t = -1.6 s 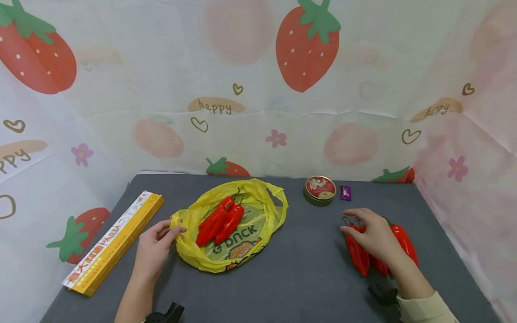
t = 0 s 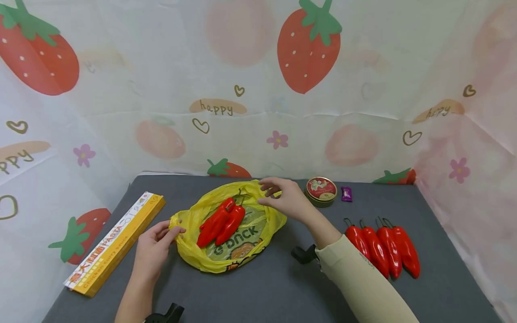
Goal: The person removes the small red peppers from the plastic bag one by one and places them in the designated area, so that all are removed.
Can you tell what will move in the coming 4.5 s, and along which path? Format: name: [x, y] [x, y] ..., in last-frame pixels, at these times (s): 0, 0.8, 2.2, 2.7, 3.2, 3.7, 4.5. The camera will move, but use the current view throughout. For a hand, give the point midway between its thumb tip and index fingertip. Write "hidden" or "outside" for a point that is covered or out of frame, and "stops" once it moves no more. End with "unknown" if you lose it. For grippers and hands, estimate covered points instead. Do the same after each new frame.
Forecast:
red pepper: [212, 229] [212, 229] [225, 214] [245, 202] [275, 204] [301, 212] [327, 231]
right hand: [255, 190] [224, 205] [228, 195] [244, 178] [266, 178] [285, 189] [317, 205]

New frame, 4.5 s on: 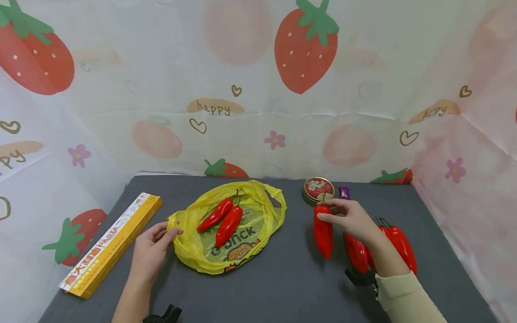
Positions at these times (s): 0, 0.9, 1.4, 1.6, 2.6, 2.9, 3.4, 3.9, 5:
red pepper: [324, 231] [343, 250] [343, 252] [338, 249] stops
right hand: [314, 205] [325, 222] [326, 223] [327, 218] [289, 195] [276, 193] [253, 195] [235, 201] [230, 212]

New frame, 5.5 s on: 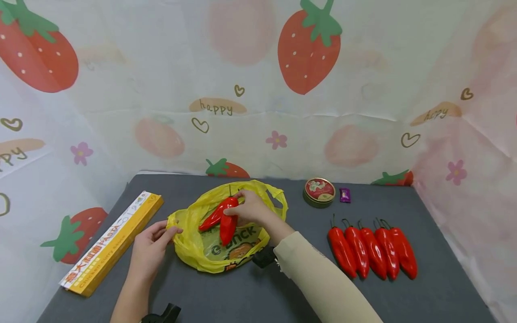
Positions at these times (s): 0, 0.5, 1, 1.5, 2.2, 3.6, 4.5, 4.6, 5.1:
red pepper: [229, 222] [234, 219] [255, 222] [283, 230] [326, 243] [330, 244] stops
right hand: [228, 202] [232, 198] [250, 200] [276, 208] [313, 220] [313, 218] [261, 189] [255, 188] [238, 187]

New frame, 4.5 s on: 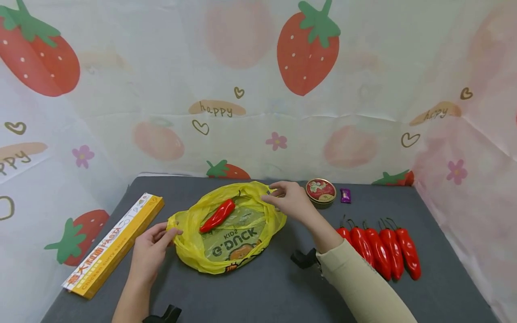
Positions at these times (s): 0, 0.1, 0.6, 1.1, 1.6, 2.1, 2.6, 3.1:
red pepper: [218, 216] [218, 216] [218, 216] [217, 218] [221, 213] [229, 216] [249, 227] [286, 240]
right hand: [262, 190] [255, 189] [239, 188] [226, 199] [225, 192] [229, 192] [243, 199] [275, 212]

